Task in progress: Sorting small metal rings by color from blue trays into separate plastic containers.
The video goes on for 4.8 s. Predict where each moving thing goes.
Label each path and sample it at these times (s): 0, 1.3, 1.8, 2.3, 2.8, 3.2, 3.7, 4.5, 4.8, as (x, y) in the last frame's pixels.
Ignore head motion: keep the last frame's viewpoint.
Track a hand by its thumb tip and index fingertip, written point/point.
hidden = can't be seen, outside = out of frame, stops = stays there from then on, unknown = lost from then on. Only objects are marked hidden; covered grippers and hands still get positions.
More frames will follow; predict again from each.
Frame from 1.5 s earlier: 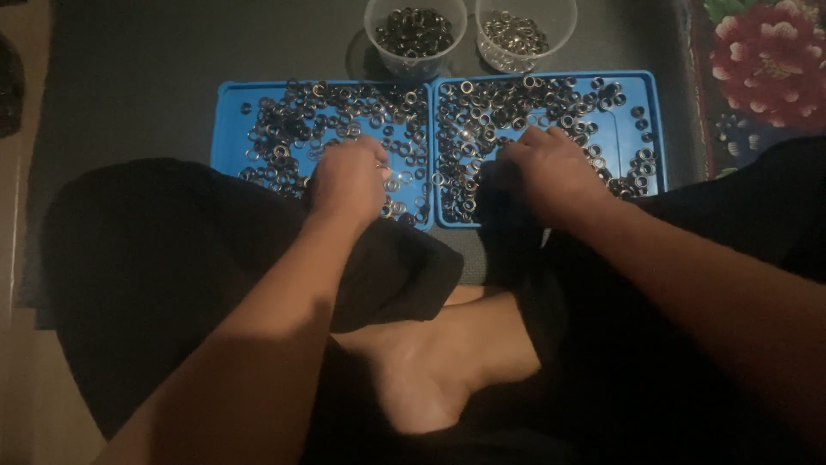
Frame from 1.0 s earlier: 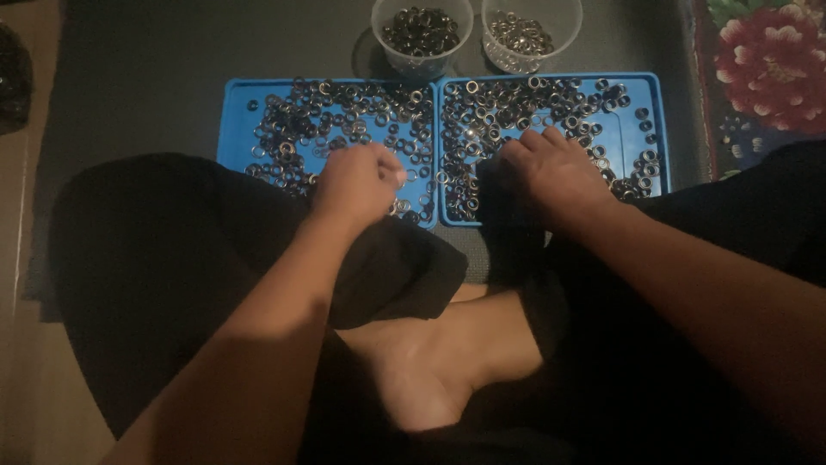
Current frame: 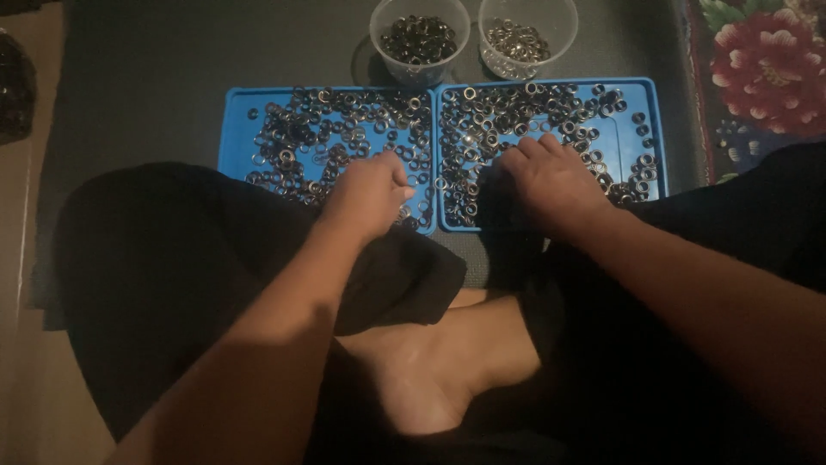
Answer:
left hand: (407, 192)/(399, 188) (413, 190)/(409, 180) (412, 186)/(407, 176) (408, 179)/(399, 168) (413, 186)/(408, 173) (408, 183)/(403, 175) (398, 200)/(397, 192) (411, 203)/(411, 187) (399, 178)/(396, 172)
right hand: (524, 194)/(508, 172) (528, 175)/(526, 166) (528, 167)/(524, 156) (512, 185)/(504, 170) (508, 182)/(506, 167) (549, 162)/(542, 156) (539, 179)/(526, 173) (535, 183)/(526, 173) (534, 186)/(525, 163)

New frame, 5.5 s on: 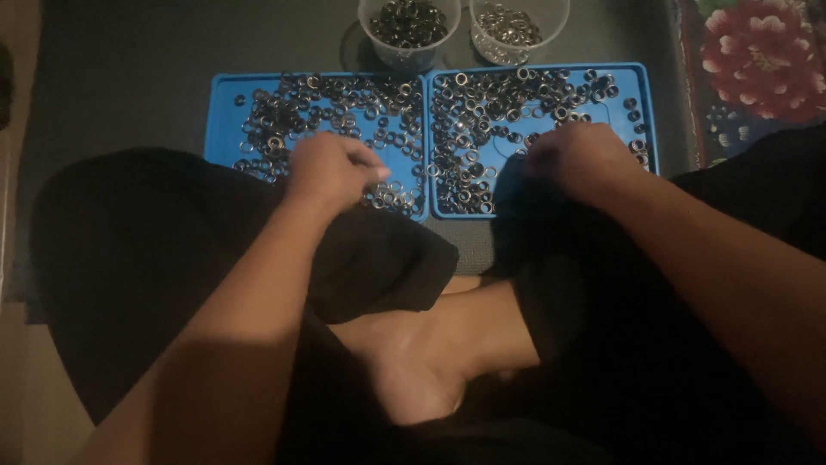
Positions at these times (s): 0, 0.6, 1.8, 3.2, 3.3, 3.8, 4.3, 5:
small bunch of silver rings: hidden hidden (398, 176) (430, 142) (455, 123) (524, 6) hidden hidden
left hand: (377, 176)/(377, 171) (384, 165)/(384, 160) (392, 182)/(393, 171) (431, 151)/(424, 140) (452, 132)/(445, 121) (523, 16)/(509, 8) (483, 75)/(466, 72) (412, 194)/(395, 170)
right hand: (546, 170)/(534, 167) (542, 176)/(526, 165) (556, 148)/(548, 138) (514, 192)/(515, 181) (503, 185)/(507, 174) (512, 188)/(513, 172) (511, 185)/(512, 182) (526, 132)/(514, 125)

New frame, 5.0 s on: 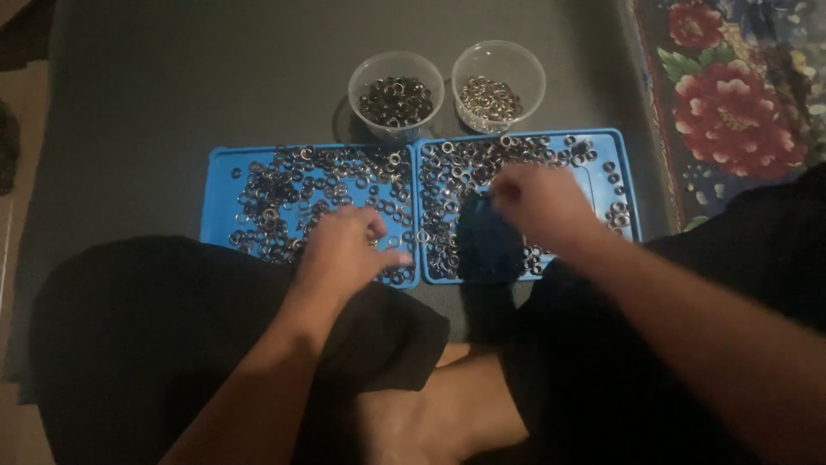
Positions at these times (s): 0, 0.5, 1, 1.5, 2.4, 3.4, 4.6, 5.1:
pile of mixed metal rings: (320, 195) (320, 195) (320, 195) (320, 195) (346, 203) (366, 212) stops
pile of mixed metal rings: (490, 176) (490, 176) (490, 176) (490, 176) (474, 190) (461, 196) stops
left hand: (397, 260)/(381, 236) (372, 222)/(364, 214) (368, 250)/(365, 235) (376, 246)/(347, 223) (383, 193)/(318, 152) (339, 216)/(338, 205) (372, 224)/(365, 205) (380, 236)/(372, 222)
right hand: (506, 200)/(495, 192) (509, 237)/(497, 227) (509, 233)/(501, 226) (516, 233)/(506, 225) (460, 216)/(499, 165) (508, 210)/(525, 184) (501, 238)/(489, 227) (532, 245)/(519, 231)

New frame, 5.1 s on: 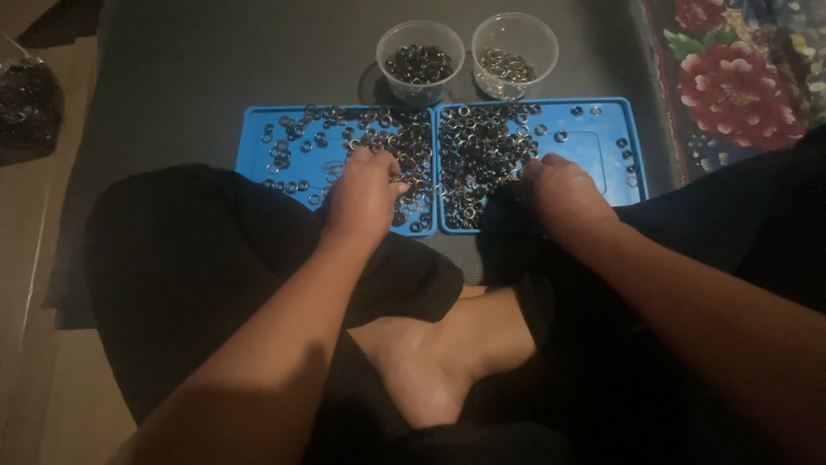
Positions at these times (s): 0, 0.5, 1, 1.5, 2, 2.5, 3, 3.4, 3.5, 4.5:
left hand: (401, 190)/(393, 176) (388, 188)/(373, 183) (401, 182)/(389, 176) (405, 197)/(398, 184) (407, 180)/(396, 168) (402, 176)/(390, 176) (406, 173)/(402, 173) (409, 191)/(407, 187) (408, 197)/(403, 191) (401, 177)/(397, 172)
right hand: (549, 205)/(537, 192) (532, 184)/(524, 178) (543, 178)/(539, 170) (531, 187)/(529, 183) (539, 179)/(532, 165) (524, 188)/(521, 178) (515, 198)/(507, 186) (530, 170)/(520, 163) (531, 170)/(518, 164) (519, 185)/(523, 179)

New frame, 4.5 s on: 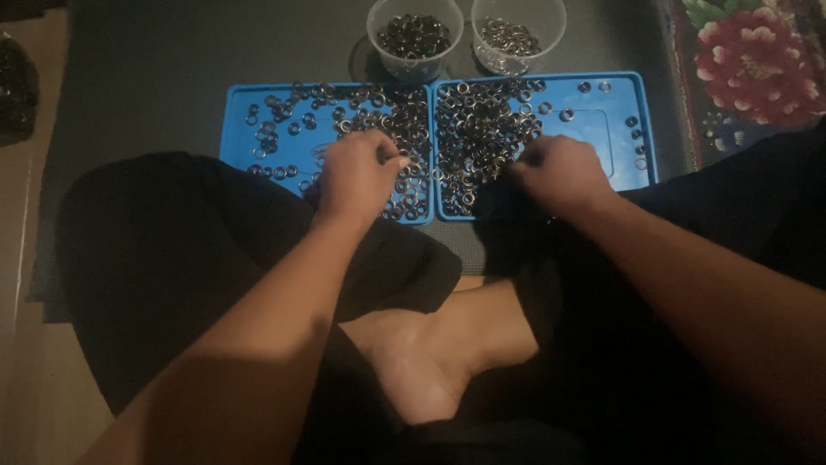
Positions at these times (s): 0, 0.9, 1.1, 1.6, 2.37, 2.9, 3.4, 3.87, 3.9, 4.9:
left hand: (397, 162)/(393, 157) (390, 153)/(407, 154) (412, 161)/(401, 165) (410, 177)/(401, 175) (384, 155)/(390, 148) (407, 163)/(406, 150) (401, 155)/(401, 153) (394, 152)/(385, 150) (394, 152)/(385, 150) (406, 142)/(389, 137)
right hand: (519, 169)/(524, 163) (530, 159)/(532, 157) (508, 182)/(522, 172) (519, 182)/(524, 172) (518, 178)/(517, 164) (511, 186)/(505, 161) (506, 172)/(512, 153) (525, 171)/(525, 151) (526, 172)/(527, 153) (509, 182)/(523, 171)

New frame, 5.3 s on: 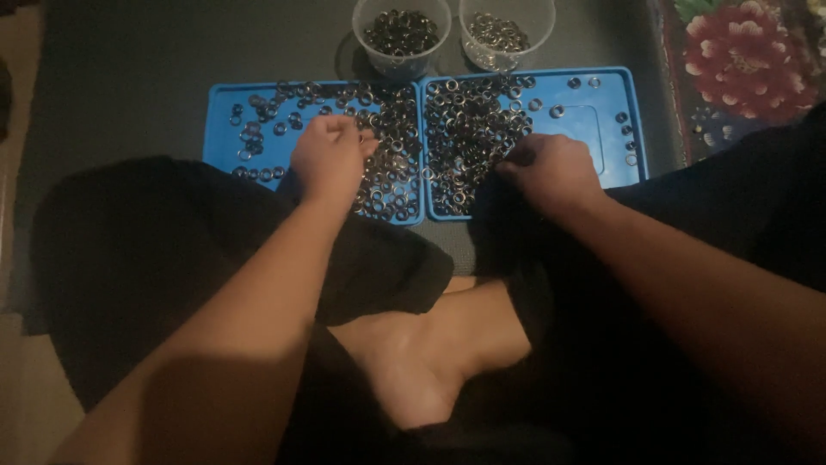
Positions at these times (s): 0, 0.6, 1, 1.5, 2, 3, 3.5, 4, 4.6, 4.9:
left hand: (349, 128)/(351, 125) (379, 146)/(364, 142) (400, 156)/(390, 140) (380, 131)/(366, 131) (355, 135)/(366, 136) (390, 133)/(396, 140) (367, 133)/(388, 130) (396, 169)/(388, 161) (394, 184)/(380, 174) (384, 171)/(377, 174)
right hand: (506, 168)/(512, 160) (523, 172)/(527, 165) (514, 177)/(521, 170) (520, 164)/(530, 154) (532, 144)/(522, 149) (483, 183)/(493, 165) (506, 142)/(517, 134) (483, 176)/(483, 163) (506, 134)/(504, 143) (521, 131)/(506, 141)

